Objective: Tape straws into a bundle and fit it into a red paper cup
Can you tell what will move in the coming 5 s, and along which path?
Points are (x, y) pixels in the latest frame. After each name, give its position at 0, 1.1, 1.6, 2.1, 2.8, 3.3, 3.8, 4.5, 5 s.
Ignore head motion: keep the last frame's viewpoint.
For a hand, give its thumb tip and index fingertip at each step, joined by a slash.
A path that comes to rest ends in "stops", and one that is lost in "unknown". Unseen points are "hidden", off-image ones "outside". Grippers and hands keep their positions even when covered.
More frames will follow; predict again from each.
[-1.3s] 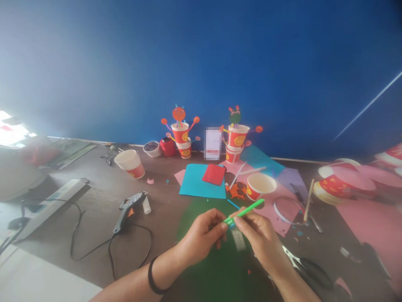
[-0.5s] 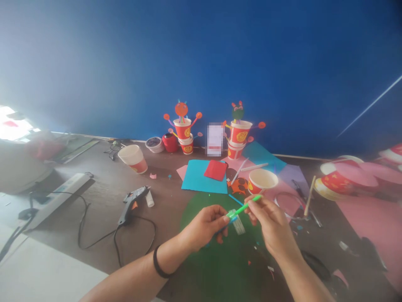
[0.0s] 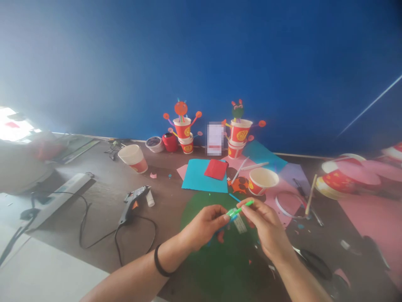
green and blue straw bundle: (226, 219) (218, 222) (220, 226) (221, 229) (222, 230) (221, 230) (222, 232) (219, 223) (226, 223)
small clear tape roll: (241, 225) (236, 217) (234, 217) (236, 221) (238, 222) (237, 223) (237, 225) (236, 224) (239, 234)
left hand: (231, 215)/(228, 224) (225, 207)/(222, 218) (229, 210)/(226, 218) (231, 214)/(228, 220) (230, 215)/(233, 226) (232, 216)/(231, 229) (234, 219)/(231, 231) (229, 214)/(228, 228) (232, 225)/(231, 240)
right hand: (243, 204)/(240, 208) (239, 208)/(238, 206) (232, 209)/(230, 207) (233, 209)/(231, 210) (233, 209)/(231, 211) (232, 210)/(232, 214) (233, 212)/(233, 218) (243, 206)/(239, 215) (241, 214)/(247, 231)

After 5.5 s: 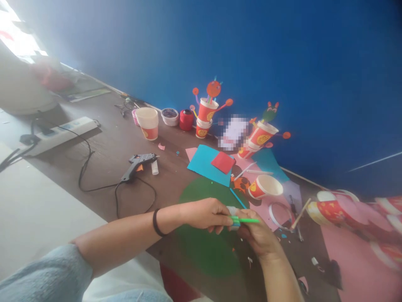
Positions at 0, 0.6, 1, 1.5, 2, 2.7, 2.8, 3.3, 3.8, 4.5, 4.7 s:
green and blue straw bundle: (229, 220) (220, 220) (220, 219) (229, 216) (229, 231) (224, 216) (223, 213) (219, 203) (218, 206) (221, 215) (222, 215)
small clear tape roll: (235, 220) (236, 216) (236, 218) (234, 218) (233, 214) (237, 214) (236, 214) (236, 221) (240, 219) (233, 200) (231, 199)
left hand: (236, 222)/(227, 233) (236, 213)/(234, 224) (236, 213)/(234, 224) (234, 219)/(228, 228) (230, 235)/(223, 240) (226, 224)/(221, 231) (226, 218)/(220, 228) (230, 202)/(220, 213) (229, 201)/(227, 213) (233, 209)/(229, 223) (232, 209)/(229, 224)

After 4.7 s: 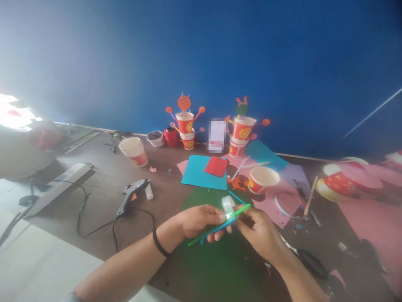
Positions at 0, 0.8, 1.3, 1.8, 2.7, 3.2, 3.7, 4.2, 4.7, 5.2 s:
green and blue straw bundle: (220, 226) (229, 222) (227, 216) (223, 228) (225, 236) (214, 222) (213, 218) (211, 219) (214, 222) (213, 216)
small clear tape roll: (228, 204) (237, 214) (244, 221) (244, 219) (244, 233) (233, 217) (229, 204) (225, 200) (227, 201) (226, 203)
black-handled scissors: (301, 257) (301, 257) (301, 257) (301, 257) (301, 257) (291, 255) (258, 250) (216, 244) (215, 234) (244, 240)
left hand: (227, 216)/(230, 233) (236, 227)/(231, 228) (231, 221)/(228, 233) (234, 220)/(234, 231) (238, 222)/(230, 223) (227, 209)/(222, 212) (220, 199)/(217, 205) (216, 197)/(213, 202) (218, 199)/(215, 207) (214, 196)/(217, 200)
right hand: (232, 219)/(228, 216) (239, 223)/(237, 219) (235, 219)/(233, 215) (236, 217)/(235, 219) (231, 212)/(232, 219) (314, 275)/(310, 268) unknown

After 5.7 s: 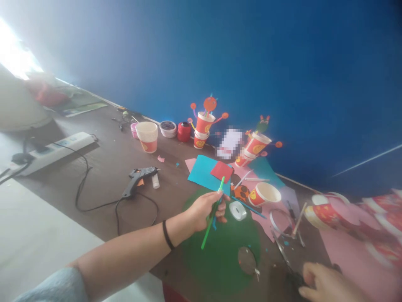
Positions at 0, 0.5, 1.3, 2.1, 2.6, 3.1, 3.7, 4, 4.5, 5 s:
green and blue straw bundle: (214, 212) (215, 208) (234, 215) (317, 186) (289, 186) (273, 198) (246, 199) (246, 200) (255, 203) (255, 207)
small clear tape roll: (237, 211) (244, 219) (289, 226) stops
black-handled scissors: (277, 260) (306, 278) (306, 278) (306, 278) (306, 278) hidden hidden hidden hidden hidden
red paper cup: (264, 195) (264, 195) (264, 195) (264, 195) (264, 191) (240, 202) (237, 204) (238, 207) (236, 206) (233, 209)
left hand: (223, 191)/(229, 200) (221, 190)/(228, 194) (238, 217)/(244, 225) (264, 221)/(250, 183) (273, 204)/(272, 185) (240, 216)/(247, 190) (245, 223)/(243, 193) (247, 231)/(246, 197) (244, 228)/(245, 198) (242, 229)/(243, 202)

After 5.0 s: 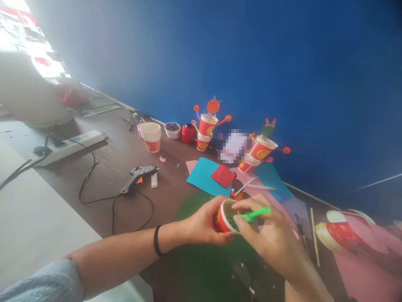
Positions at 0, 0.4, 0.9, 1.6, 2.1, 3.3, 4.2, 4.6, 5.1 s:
green and blue straw bundle: (249, 216) (254, 222) (248, 224) (248, 216) (252, 221) (244, 213) (241, 205) (238, 211) (228, 206)
left hand: (234, 240)/(238, 210) (235, 236)/(239, 206) (233, 234)/(237, 205) (234, 228)/(235, 201) (235, 237)/(235, 203) (237, 244)/(240, 210) (238, 240)/(240, 202) (235, 241)/(237, 200) (232, 234)/(238, 201)
right hand: (239, 217)/(234, 212) (237, 214)/(231, 215) (232, 216)/(227, 213) (234, 207)/(228, 207) (237, 210)/(233, 213) (232, 209)/(229, 210) (237, 209)/(236, 208) (231, 211)/(224, 215) (255, 211)/(249, 208)

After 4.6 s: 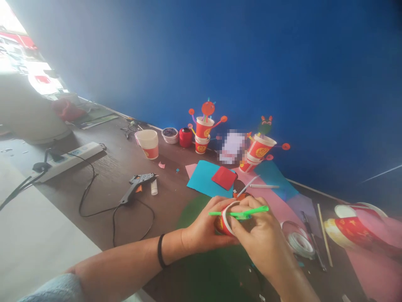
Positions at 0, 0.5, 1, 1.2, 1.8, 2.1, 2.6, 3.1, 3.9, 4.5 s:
green and blue straw bundle: (240, 215) (229, 209) (237, 211) (237, 211) (244, 218) (241, 210) (234, 200) (247, 239) (266, 262) hidden
red paper cup: (229, 219) (235, 218) (229, 222) (229, 224) (230, 228) (229, 225) (231, 217) (233, 214) (235, 229) (235, 220)
left hand: (240, 246)/(238, 203) (236, 239)/(239, 204) (233, 235)/(244, 209) (233, 237)/(245, 211) (234, 241)/(246, 215) (233, 238)/(244, 213) (237, 238)/(236, 207) (234, 239)/(232, 195) (232, 239)/(243, 210) (239, 242)/(238, 210)
right hand: (232, 215)/(226, 220) (257, 214)/(251, 211) (237, 218)/(233, 229) (236, 218)/(235, 232) (237, 225)/(239, 241) (240, 219)/(238, 230) (251, 212)/(245, 211) (243, 211)/(244, 194) (254, 232)/(254, 245) (254, 225)/(248, 228)

